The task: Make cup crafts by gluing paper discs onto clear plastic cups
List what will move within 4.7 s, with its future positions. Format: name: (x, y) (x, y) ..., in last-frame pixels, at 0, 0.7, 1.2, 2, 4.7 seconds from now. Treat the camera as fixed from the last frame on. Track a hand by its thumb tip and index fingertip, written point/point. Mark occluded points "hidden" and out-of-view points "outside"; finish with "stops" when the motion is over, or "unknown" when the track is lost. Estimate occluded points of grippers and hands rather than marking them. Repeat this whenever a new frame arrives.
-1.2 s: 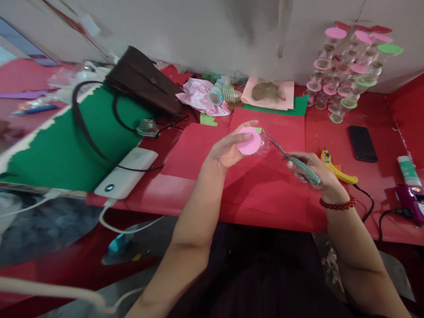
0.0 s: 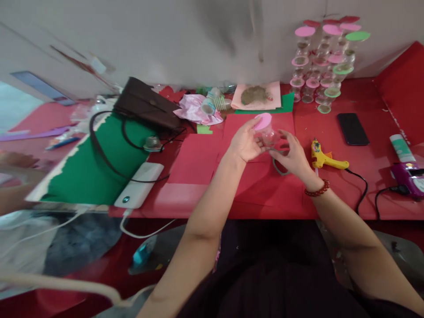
clear cup craft with pink and red paper discs: (266, 130) (274, 135) (276, 133) (287, 127) (311, 98)
left hand: (257, 116)/(268, 124) (273, 127)/(271, 121) (272, 124)/(274, 124) (283, 139)/(278, 132) (267, 135)/(262, 128)
right hand: (270, 151)/(275, 132) (285, 131)/(283, 143) (284, 133)/(281, 134) (297, 131)/(296, 117) (317, 106)/(318, 114)

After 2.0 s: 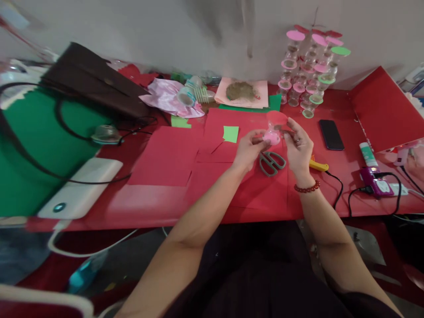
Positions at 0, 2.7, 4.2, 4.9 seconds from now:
clear cup craft with pink and red paper discs: (274, 129) (297, 103) stops
left hand: (271, 141)/(266, 133) (255, 136)/(250, 127) (249, 152)/(254, 154) (160, 212)/(165, 207)
right hand: (285, 134)/(285, 119) (303, 111)/(305, 119) (266, 161)/(267, 152) (265, 158)/(267, 152)

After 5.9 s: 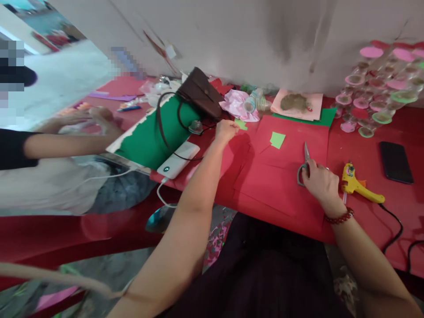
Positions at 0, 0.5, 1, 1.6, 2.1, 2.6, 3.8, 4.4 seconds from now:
clear plastic cup with white rim: (195, 127) (195, 127) (195, 127) (213, 126) (230, 125) (293, 144) (302, 147) (300, 146)
small clear plastic cup: hidden hidden hidden hidden (239, 126) hidden (265, 122) (265, 122)
left hand: (240, 130)/(241, 130) (238, 131)/(240, 130) (239, 119)/(242, 118) (197, 128)/(202, 123) (235, 134)/(231, 120) (295, 149)/(296, 137) (306, 152)/(306, 139) (306, 155)/(302, 138)
right hand: (305, 170)/(308, 167) (305, 171)/(308, 167) (304, 170)/(307, 167) (303, 169)/(308, 167) (304, 169)/(307, 165) (295, 154)/(292, 150) unknown

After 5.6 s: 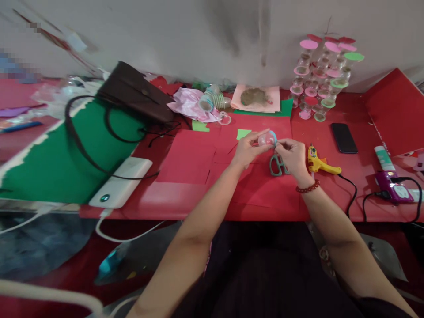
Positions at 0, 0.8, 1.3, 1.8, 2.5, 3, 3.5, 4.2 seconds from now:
clear plastic cup with white rim: (268, 140) (268, 143) (270, 144) (268, 139) (267, 146) (268, 144) (271, 146) (238, 136)
left hand: (272, 146)/(269, 131) (271, 145)/(272, 137) (273, 148)/(274, 138) (265, 141)/(267, 133) (266, 142)/(261, 150) (261, 140)/(256, 147) (255, 132)/(251, 143) (155, 137)/(158, 130)
right hand: (276, 145)/(273, 148) (276, 143)/(273, 148) (276, 146)/(274, 151) (278, 137)/(276, 138) (268, 148)/(267, 140) (270, 142)/(268, 138) (272, 143)/(270, 139) (270, 149)/(271, 136)

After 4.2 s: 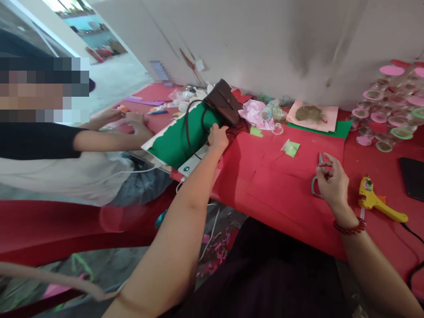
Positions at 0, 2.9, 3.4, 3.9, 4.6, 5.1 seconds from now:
scissors with grey-green handles: (320, 175) (320, 175) (323, 174) (340, 163) (336, 168) (324, 170)
clear plastic cup with white rim: (289, 148) (289, 148) (293, 157) (301, 148) (306, 147) (307, 148)

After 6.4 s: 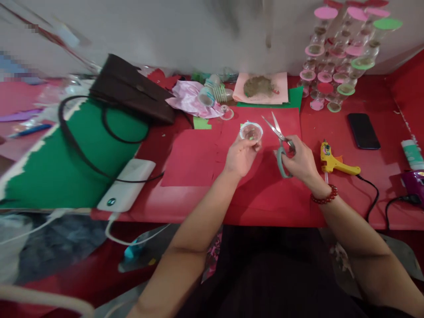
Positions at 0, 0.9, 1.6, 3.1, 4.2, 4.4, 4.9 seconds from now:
scissors with grey-green handles: (283, 145) (295, 145) (284, 144) (282, 157) (281, 151) (285, 151) (285, 150)
clear plastic cup with white rim: (251, 133) (258, 135) (258, 134) (274, 152) (262, 140) (267, 145) (276, 159)
left hand: (258, 142)/(254, 131) (268, 145)/(257, 127) (266, 146)/(256, 127) (278, 161)/(277, 146) (264, 145)/(261, 131) (268, 152)/(267, 137) (280, 169)/(282, 153)
right hand: (277, 152)/(282, 143) (284, 149)/(285, 145) (281, 155)/(286, 139) (285, 145)/(285, 152) (284, 156)/(286, 148) (283, 149)/(281, 140) (284, 149)/(279, 150)

